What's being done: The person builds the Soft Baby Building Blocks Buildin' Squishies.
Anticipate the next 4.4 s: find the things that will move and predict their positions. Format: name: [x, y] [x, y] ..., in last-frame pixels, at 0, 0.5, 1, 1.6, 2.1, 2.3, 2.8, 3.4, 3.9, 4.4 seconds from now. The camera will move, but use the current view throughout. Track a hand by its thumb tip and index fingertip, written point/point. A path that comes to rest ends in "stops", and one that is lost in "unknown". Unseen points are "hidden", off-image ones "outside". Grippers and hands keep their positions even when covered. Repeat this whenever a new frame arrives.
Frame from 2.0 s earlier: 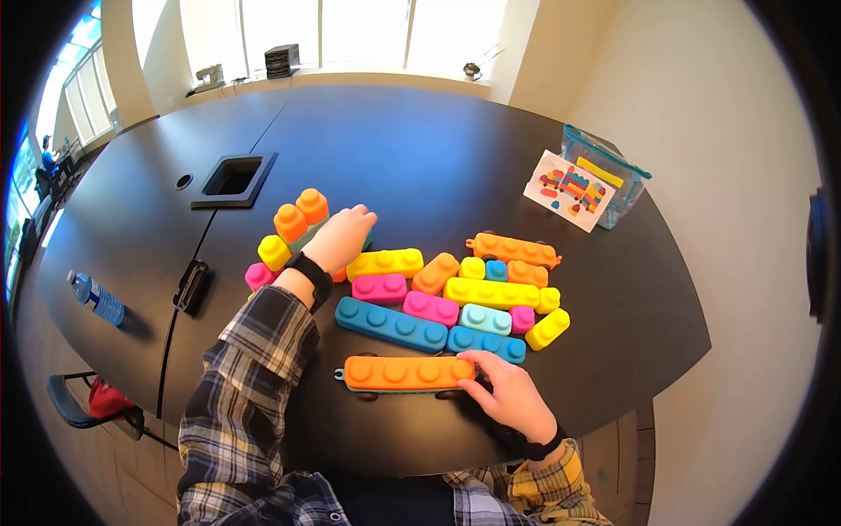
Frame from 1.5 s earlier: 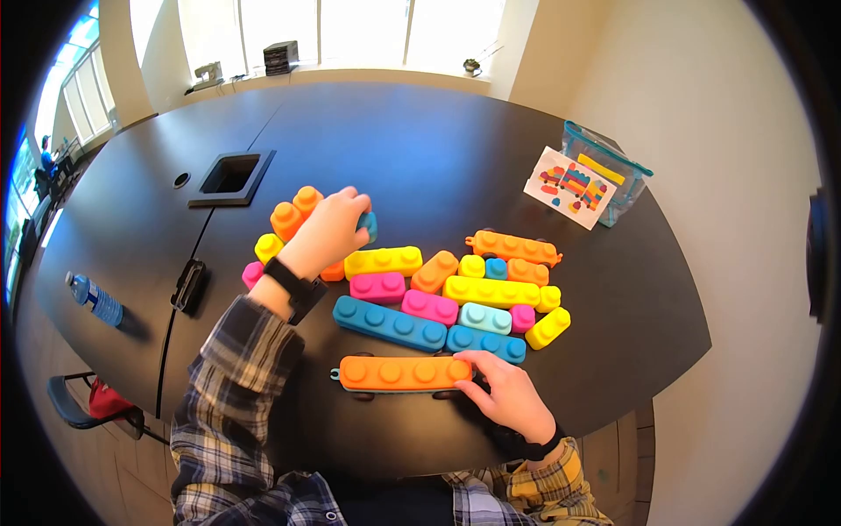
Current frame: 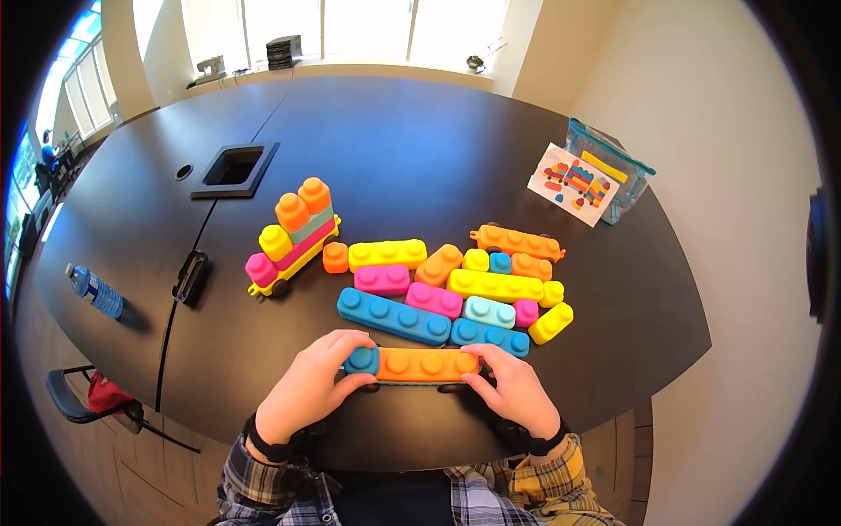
yellow three-stud block: [388, 254] [388, 254] [388, 254] [388, 254] [388, 254] [388, 254] [388, 254] [386, 252] [432, 321] [429, 362]
right hand: [463, 373]/[467, 349] [462, 373]/[466, 348] [466, 375]/[467, 347] [540, 299]/[545, 285] [533, 291]/[540, 279] [534, 292]/[541, 278] [549, 284]/[554, 266] [415, 250]/[417, 235] [483, 335]/[488, 310] [447, 372]/[439, 337]

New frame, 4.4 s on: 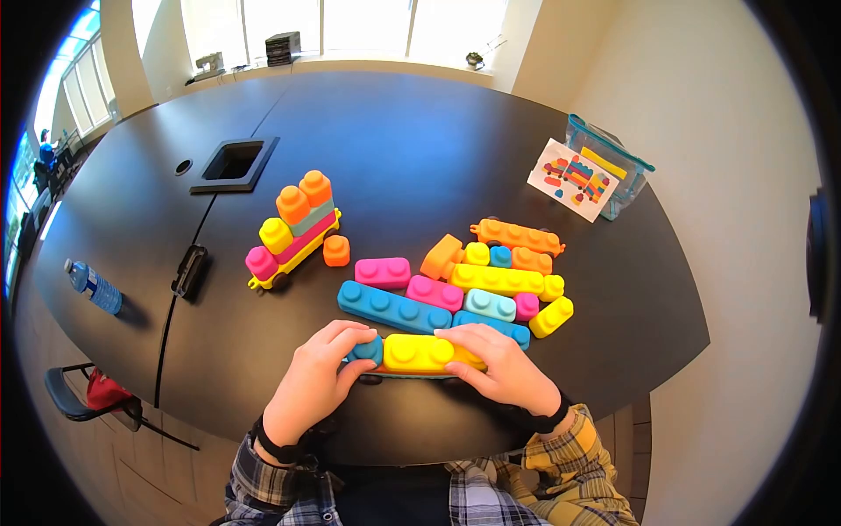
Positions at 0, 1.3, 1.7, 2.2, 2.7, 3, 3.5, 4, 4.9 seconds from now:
yellow three-stud block: [431, 354] [437, 354] [439, 354] [435, 353] [433, 355] [434, 357] [435, 355] [426, 371] [426, 371]
pink two-stud block: [382, 272] [382, 272] [385, 271] [369, 280] [377, 346] stops
pink two-stud block: [435, 292] [435, 292] [435, 292] [435, 292] [435, 292] [435, 292] [435, 292] [434, 293] [459, 338]
left hand: [369, 361]/[369, 333] [362, 300]/[360, 280] [369, 271]/[367, 251] [347, 294]/[354, 264] [349, 353]/[363, 323] [358, 357]/[363, 321] [372, 355]/[363, 320] stops
right hand: [448, 365]/[440, 330] [467, 361]/[469, 329] [467, 361]/[470, 330] [466, 361]/[468, 329] [465, 362]/[465, 328] [464, 362]/[465, 329] [462, 361]/[464, 331] [457, 302]/[462, 287] [483, 347]/[483, 320]

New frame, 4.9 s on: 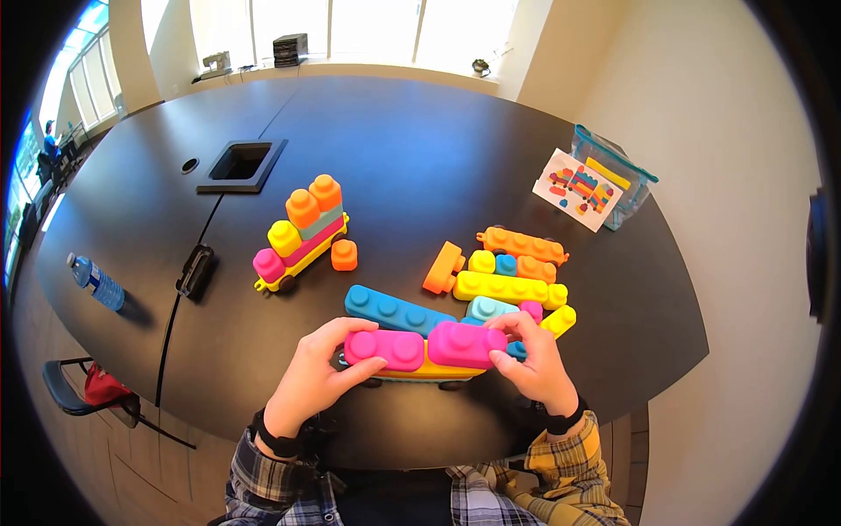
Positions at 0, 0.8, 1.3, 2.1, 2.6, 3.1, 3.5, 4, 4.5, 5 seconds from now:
pink two-stud block: [385, 350] [386, 350] [387, 349] [387, 348] [380, 369] stops
pink two-stud block: [467, 345] [462, 353] [464, 352] [463, 350] [465, 351] [465, 351] [454, 372] stops
blue four-stud block: [399, 312] [399, 312] [399, 312] [399, 312] [399, 312] [401, 310] [421, 310] [422, 340] stops
left hand: [383, 358]/[371, 326] [378, 358]/[372, 324] [380, 358]/[373, 324] [380, 359]/[372, 325] [352, 337]/[365, 304] [359, 313]/[374, 286] [359, 336]/[361, 286] [368, 361]/[370, 312] [369, 363]/[375, 312] [349, 339]/[367, 299]
right hand: [489, 353]/[490, 327] [461, 362]/[462, 327] [477, 364]/[481, 328] [475, 359]/[478, 322] [476, 359]/[479, 322] [476, 359]/[478, 322] [493, 352]/[519, 295] [482, 348]/[489, 311] stops

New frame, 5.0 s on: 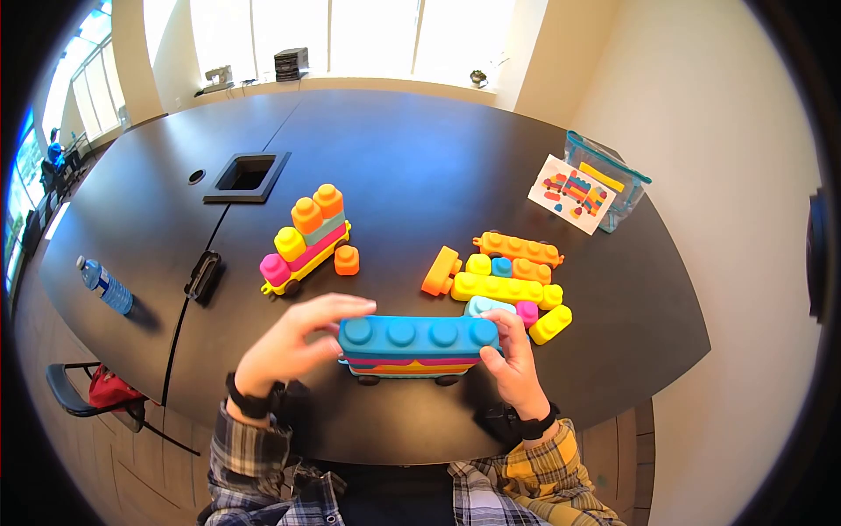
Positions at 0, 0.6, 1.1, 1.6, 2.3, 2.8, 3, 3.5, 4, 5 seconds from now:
light blue wagon base with long orange block: [410, 373] [406, 371] [406, 374] [403, 375] [422, 221] [421, 233] stops
yellow three-stud block: [423, 367] [423, 367] [423, 367] [416, 368] [432, 209] [431, 221] stops
pink two-stud block: [380, 362] [380, 362] [380, 362] [372, 362] [395, 194] [398, 207] stops
pink two-stud block: [448, 362] [448, 362] [448, 362] [439, 363] [455, 198] [448, 208] stops
blue four-stud block: [418, 335] [415, 337] [417, 338] [413, 339] [430, 173] [427, 189] stops
orange one-stud block: [346, 260] [353, 264] [351, 327] [350, 327] [381, 148] [388, 167] stops
yellow wagon with stacked blocks: [306, 245] [306, 245] [306, 245] [306, 245] [306, 245] [306, 245] [306, 245] [318, 230] [318, 222] [318, 241]
orange wagon base: [519, 249] [519, 249] [519, 249] [519, 249] [519, 249] [519, 249] [519, 249] [519, 249] [517, 246] [422, 347]
left hand: [351, 334]/[368, 296] [352, 272]/[355, 248] [348, 344]/[368, 297] [362, 380]/[351, 308] [376, 204]/[366, 167] [382, 214]/[377, 184] [351, 188]/[350, 162] [334, 216]/[339, 186] [364, 234]/[365, 203] [394, 373]/[385, 311]
right hand: [475, 347]/[481, 311] [473, 352]/[480, 313] [473, 350]/[480, 311] [468, 359]/[477, 312] [465, 211]/[474, 183] [458, 223]/[465, 197] [461, 225]/[465, 196] [463, 226]/[468, 195] [525, 253]/[524, 229] [447, 366]/[442, 327]

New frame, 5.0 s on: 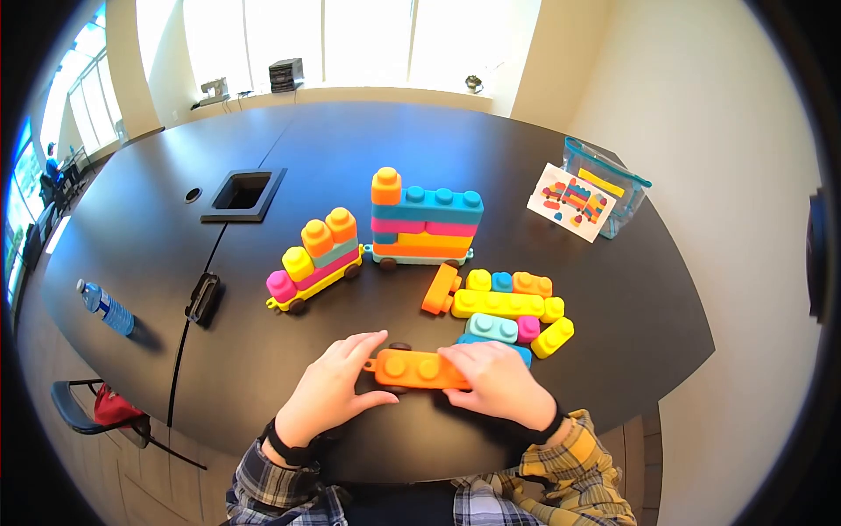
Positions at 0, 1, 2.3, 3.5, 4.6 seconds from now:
orange wagon base: [423, 370] [421, 378] [419, 383] [440, 378] [436, 380]
blue three-stud block: [499, 346] [499, 346] [435, 364] [421, 369] [419, 368]
yellow one-stud block: [478, 280] [478, 280] [478, 280] [478, 280] [498, 298]
left hand: [396, 395]/[385, 334] [391, 403]/[385, 357] [388, 399]/[380, 324] [393, 387]/[399, 355] [388, 385]/[395, 356]
right hand: [449, 385]/[443, 347] [455, 390]/[457, 367] [469, 370]/[477, 346] [456, 383]/[461, 352] [503, 308]/[508, 286]

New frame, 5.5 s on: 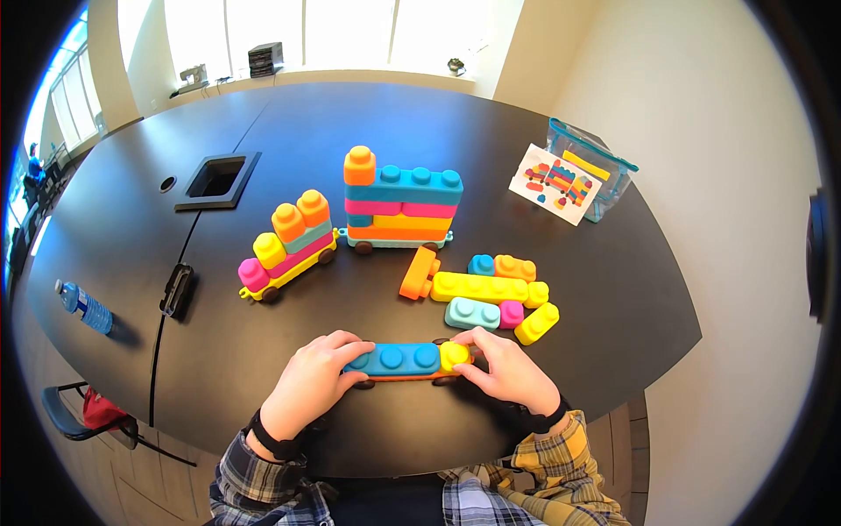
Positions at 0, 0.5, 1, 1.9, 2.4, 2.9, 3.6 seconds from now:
orange wagon base: [410, 376] [407, 374] [410, 376] [386, 383] [386, 383] [379, 378] [379, 372]
orange two-stud block: [419, 274] [419, 274] [419, 274] [402, 318] [377, 344] stops
left hand: [364, 375]/[371, 345] [364, 371]/[369, 342] [364, 370]/[370, 341] [382, 356]/[395, 324] [352, 364]/[346, 317] [352, 367]/[347, 327] [349, 363]/[347, 328]
right hand: [455, 365]/[459, 341] [453, 361]/[459, 337] [445, 284]/[452, 260] [386, 346]/[404, 287] [400, 368]/[394, 317] [396, 370]/[392, 322] [394, 370]/[389, 323]

